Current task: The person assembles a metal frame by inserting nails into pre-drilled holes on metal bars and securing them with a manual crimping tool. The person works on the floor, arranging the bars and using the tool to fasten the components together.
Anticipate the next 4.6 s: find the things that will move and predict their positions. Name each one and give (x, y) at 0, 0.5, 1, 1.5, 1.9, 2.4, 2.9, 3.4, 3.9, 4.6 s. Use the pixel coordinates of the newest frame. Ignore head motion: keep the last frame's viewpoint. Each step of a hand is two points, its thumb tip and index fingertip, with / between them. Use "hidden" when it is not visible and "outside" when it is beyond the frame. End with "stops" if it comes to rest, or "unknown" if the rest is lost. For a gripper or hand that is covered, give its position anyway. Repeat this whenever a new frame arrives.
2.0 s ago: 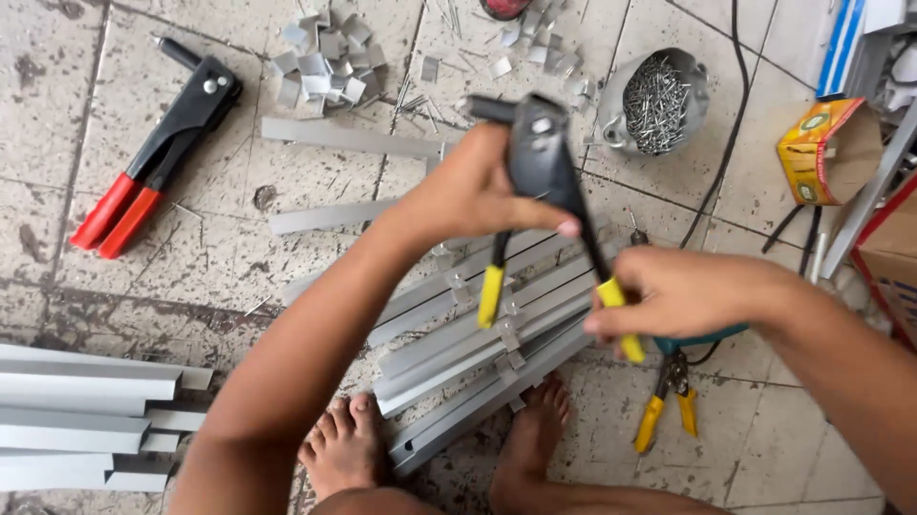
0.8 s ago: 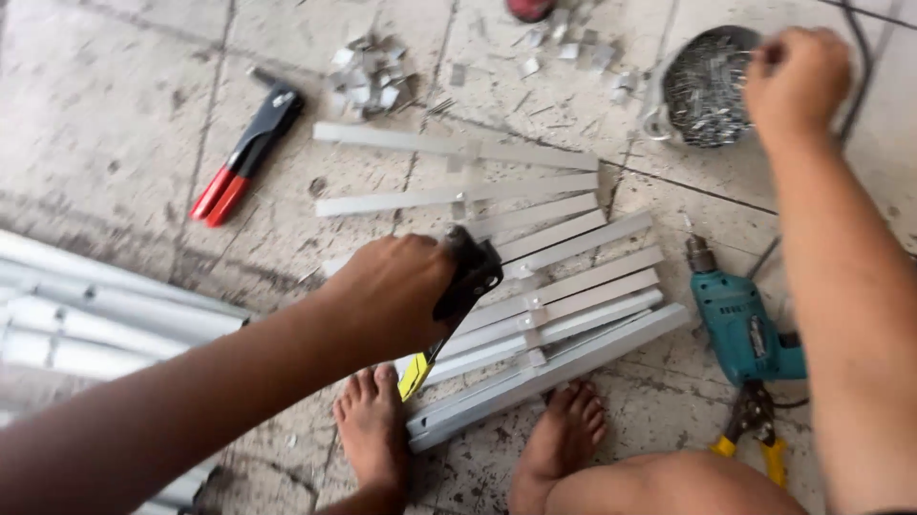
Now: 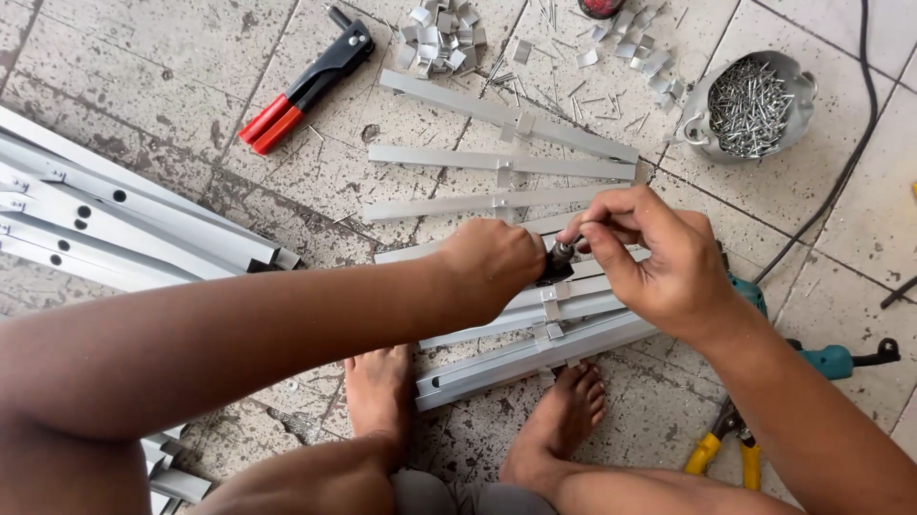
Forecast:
yellow-handled rivet gun: (555, 263) (561, 247) (596, 186) (630, 106) (626, 139) (630, 111) (621, 128) (658, 151) (626, 140) (604, 175)
small silver rivet: (575, 242) (576, 225) (600, 142) (578, 3) (589, 72) (593, 32) (604, 29) (631, 44) (568, 49) (556, 115)
left hand: (507, 274)/(515, 269) (509, 266)/(521, 258) (551, 221)/(554, 196) (705, 85)/(658, 115) (683, 140)/(629, 136) (672, 114)/outside (640, 140)/outside (696, 161)/outside (643, 127)/(620, 11) (529, 138)/(530, 119)
right hand: (587, 234)/(587, 221) (591, 211)/(594, 202) (530, 292)/(578, 251) (542, 243)/(536, 207) (551, 209)/(554, 204) (526, 207)/(528, 194) (553, 228)/(539, 202) (541, 242)/(557, 250) (577, 255)/(569, 191) (589, 229)/(574, 224)

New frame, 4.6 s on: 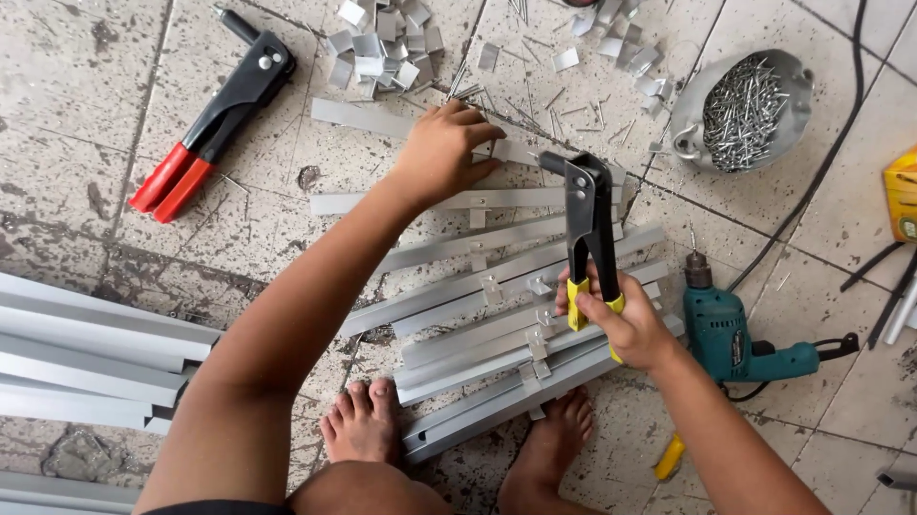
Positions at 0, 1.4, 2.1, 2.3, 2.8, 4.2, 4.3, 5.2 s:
yellow-handled rivet gun: (590, 229) (553, 202) (553, 202) (549, 206) (557, 201) (741, 136) (901, 179) hidden
flat aluminum bar with bracket: (466, 140) (463, 146) (437, 135) (433, 136) (425, 135) (437, 164) (437, 164) hidden
square aluminum tube with holes: (537, 383) (537, 383) (537, 383) (537, 383) (537, 383) (537, 383) (537, 383) (526, 344)
small silver rivet: (532, 154) (473, 143) hidden hidden hidden hidden hidden hidden
left hand: (497, 164)/(497, 142) (469, 161)/(466, 158) (503, 125)/(540, 161) (498, 131)/(542, 167) (484, 132)/(536, 172) (736, 162)/(732, 98) (776, 289)/(763, 201) (479, 381)/(494, 336)
right hand: (578, 298)/(558, 281) (572, 209)/(581, 243) (555, 290)/(587, 274) (512, 268)/(572, 248) (613, 151)/(598, 206) (767, 296)/(745, 259) (905, 338)/(864, 290) (766, 327)/(774, 322)

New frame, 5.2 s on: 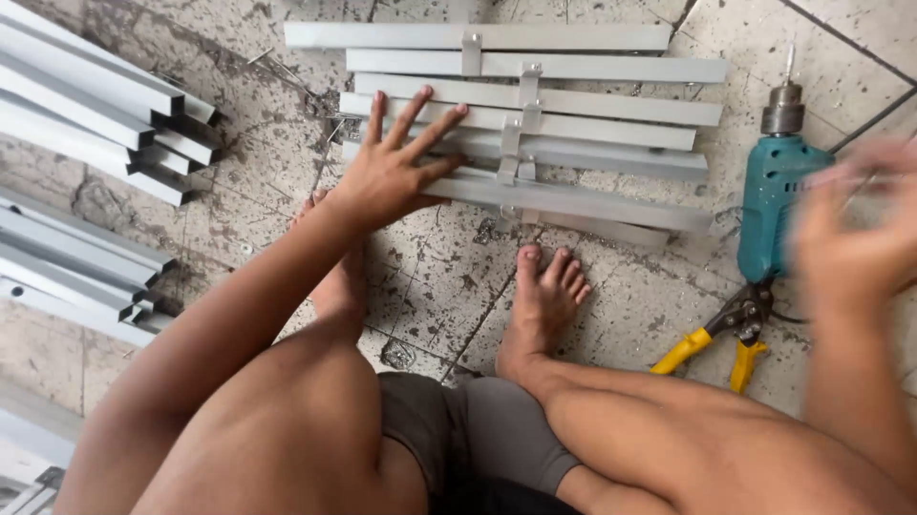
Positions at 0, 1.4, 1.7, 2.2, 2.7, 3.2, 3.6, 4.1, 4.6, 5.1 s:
square aluminum tube with holes: (516, 186) (454, 181) (454, 181) (454, 181) (454, 181) (462, 134) stops
flat aluminum bar with bracket: (537, 216) (537, 216) (537, 216) (537, 216) (537, 216) (468, 152) (465, 174) stops
flat aluminum bar with bracket: (537, 200) (412, 126) (392, 120) (383, 87) (369, 100) (369, 100) (369, 100) hidden hidden hidden
flat aluminum bar with bracket: (530, 150) (487, 81) (487, 81) (487, 81) (487, 81) hidden hidden hidden hidden hidden
flat aluminum bar with bracket: (516, 122) (470, 54) (470, 54) (470, 54) (470, 54) hidden hidden hidden hidden hidden
flat aluminum bar with bracket: (536, 99) (510, 30) (510, 30) (510, 30) hidden hidden hidden hidden hidden hidden
small silver rivet: hidden hidden (395, 131) (382, 91) (385, 106) (385, 106) hidden hidden hidden hidden
small silver rivet: hidden hidden hidden hidden hidden hidden (484, 190) (469, 186) stops
left hand: (445, 207)/(470, 158) (440, 139)/(450, 115) (461, 133)/(473, 126) (460, 130)/(469, 131) (408, 161)/(413, 147) (434, 142)/(444, 125) (444, 177)/(458, 166) (453, 180)/(460, 180) (445, 177)/(456, 183) (443, 179)/(454, 175)
right hand: (835, 168)/(848, 155) (543, 147)/(547, 125) (472, 141)/(482, 126) (475, 131)/(482, 127) (485, 189)/(498, 169) (497, 161)/(506, 134) (476, 188)/(494, 176) (467, 185)/(476, 175) (462, 186)/(470, 174) (474, 186)/(473, 175)

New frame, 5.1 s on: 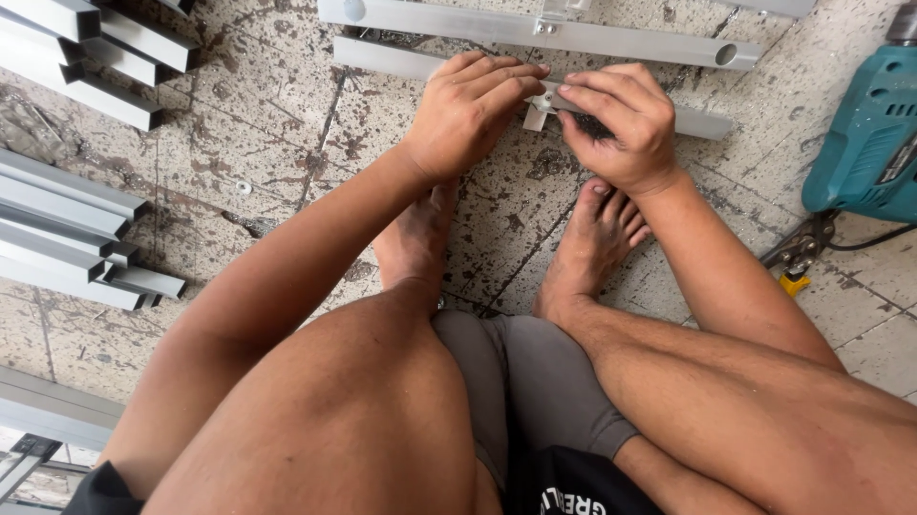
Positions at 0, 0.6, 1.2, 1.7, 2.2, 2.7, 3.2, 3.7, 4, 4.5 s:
flat aluminum bar with bracket: (537, 90) (544, 128) stops
small silver rivet: (543, 103) (548, 135) stops
left hand: (530, 95)/(541, 90) (538, 47)/outside (537, 49)/(565, 10) (539, 58)/(565, 13) (561, 52)/(561, 12) (563, 41)/(558, 17) (561, 48)/(560, 17) (549, 49)/(562, 13) (561, 50)/(559, 18) (562, 40)/(551, 16)
right hand: (558, 105)/(562, 90) (570, 50)/(574, 24) (561, 60)/(578, 39) (582, 51)/(585, 36) (566, 47)/(573, 45) (568, 39)/(570, 45) (566, 47)/(570, 46) (578, 46)/(575, 43) (566, 46)/(571, 42) (569, 46)/(572, 44)

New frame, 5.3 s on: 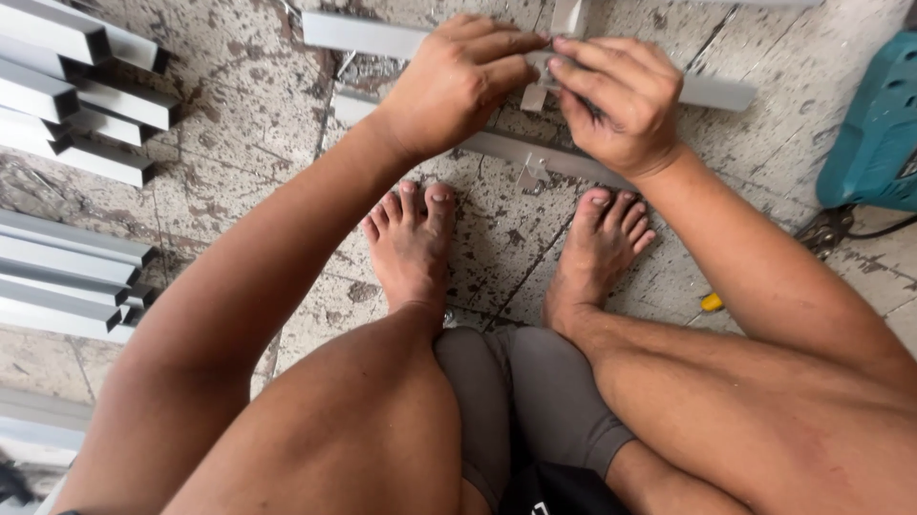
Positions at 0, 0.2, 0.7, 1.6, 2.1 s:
right hand: (551, 81)/(549, 65) (550, 80)/(550, 66) (547, 75)/(548, 67) (551, 73)/(549, 43) (549, 78)/(548, 46)

